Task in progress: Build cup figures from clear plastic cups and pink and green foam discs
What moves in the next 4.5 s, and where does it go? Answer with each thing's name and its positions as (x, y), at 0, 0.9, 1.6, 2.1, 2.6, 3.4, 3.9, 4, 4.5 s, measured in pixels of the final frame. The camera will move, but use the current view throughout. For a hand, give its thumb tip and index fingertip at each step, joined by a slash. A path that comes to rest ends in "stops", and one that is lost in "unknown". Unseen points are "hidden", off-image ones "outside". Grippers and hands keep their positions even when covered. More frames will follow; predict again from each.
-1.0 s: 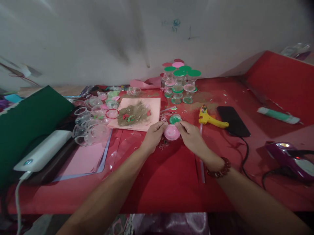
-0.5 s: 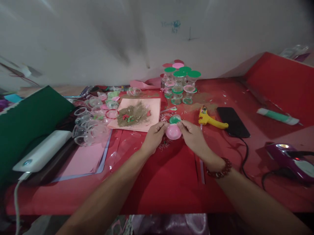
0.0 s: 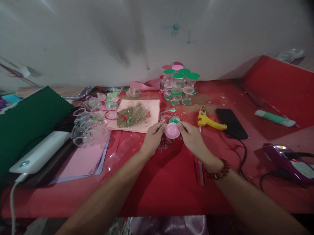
left hand: (168, 124)/(169, 130) (178, 136)/(174, 122) (176, 136)/(170, 122) (179, 139)/(172, 125) (177, 138)/(174, 123) (176, 138)/(173, 123) (169, 124)/(169, 126) (168, 123)/(167, 129) (168, 124)/(167, 128)

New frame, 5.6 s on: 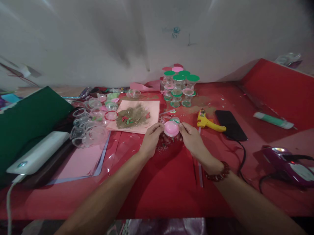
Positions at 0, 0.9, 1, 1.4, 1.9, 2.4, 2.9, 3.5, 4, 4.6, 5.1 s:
clear plastic cup with pink foam disc: (171, 129) (167, 128) (167, 128) (168, 128) (168, 127) (168, 127) (168, 127) (168, 129) (167, 132) (169, 134) (169, 135)
right hand: (178, 124)/(178, 134) (173, 131)/(172, 133) (173, 132)/(171, 134) (171, 135)/(170, 133) (172, 135)/(170, 133) (170, 135)/(169, 134) (172, 134)/(171, 135) (176, 131)/(176, 135) stops

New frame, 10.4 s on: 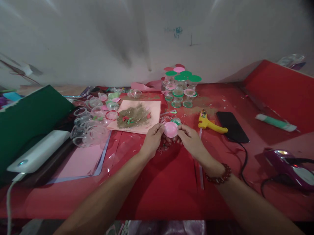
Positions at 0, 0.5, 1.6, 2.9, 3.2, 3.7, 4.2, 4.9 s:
clear plastic cup with pink foam disc: (171, 130) (173, 130) (172, 127) (166, 131) (168, 132) (165, 130) (165, 134) (165, 130)
left hand: (167, 126)/(168, 130) (170, 128)/(170, 131) (172, 132)/(169, 127) (172, 136)/(174, 128) (175, 139)/(175, 130) (171, 136)/(168, 125) (168, 136)/(171, 127) (170, 129)/(167, 123)
right hand: (177, 132)/(176, 135) (180, 129)/(177, 132) (179, 129)/(175, 132) (176, 133)/(169, 130) (178, 131)/(172, 130) (174, 132)/(168, 129) (173, 134)/(168, 132) (165, 139)/(167, 123)

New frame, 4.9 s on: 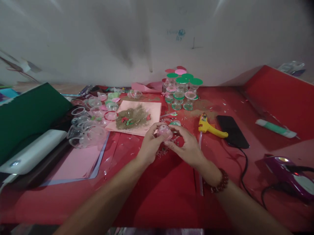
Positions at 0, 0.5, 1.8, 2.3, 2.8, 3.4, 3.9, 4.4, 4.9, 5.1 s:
clear plastic cup with pink foam disc: (165, 133) (166, 131) (179, 138) (178, 139) (178, 140) (178, 139) (179, 139) (181, 138) (174, 136) (166, 134)
left hand: (170, 132)/(167, 126) (167, 128)/(166, 122) (175, 139)/(177, 139) (174, 142)/(178, 134) (176, 144)/(179, 139) (171, 146)/(176, 145) (180, 143)/(182, 139) (179, 140)/(175, 131) (179, 141)/(176, 130) (172, 135)/(170, 129)
right hand: (165, 142)/(167, 126) (165, 142)/(167, 124) (179, 129)/(178, 135) (178, 129)/(176, 134) (176, 130)/(175, 135) (174, 132)/(173, 137) (176, 130)/(177, 134) (180, 125)/(176, 129) (180, 126)/(167, 125) (171, 133)/(168, 125)

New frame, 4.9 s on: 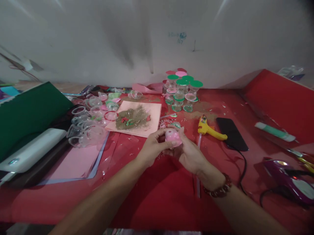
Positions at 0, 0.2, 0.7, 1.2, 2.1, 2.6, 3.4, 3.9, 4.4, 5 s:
clear plastic cup with pink foam disc: (173, 138) (166, 135) (165, 136) (163, 136) (164, 139) stops
left hand: (178, 142)/(176, 131) (172, 136)/(170, 130) (165, 126)/(170, 132) (165, 127)/(168, 130) (168, 130)/(164, 136) (169, 132)/(164, 140) (168, 136)/(163, 144) (168, 137)/(165, 144) (167, 135)/(165, 140) (167, 133)/(164, 134)
right hand: (180, 127)/(167, 126) (171, 135)/(168, 126) (166, 140)/(168, 126) (170, 138)/(168, 135) (171, 141)/(167, 142) (172, 141)/(169, 142) (171, 141)/(167, 142) (172, 141)/(169, 141) (171, 141)/(168, 141) (170, 140)/(165, 140)

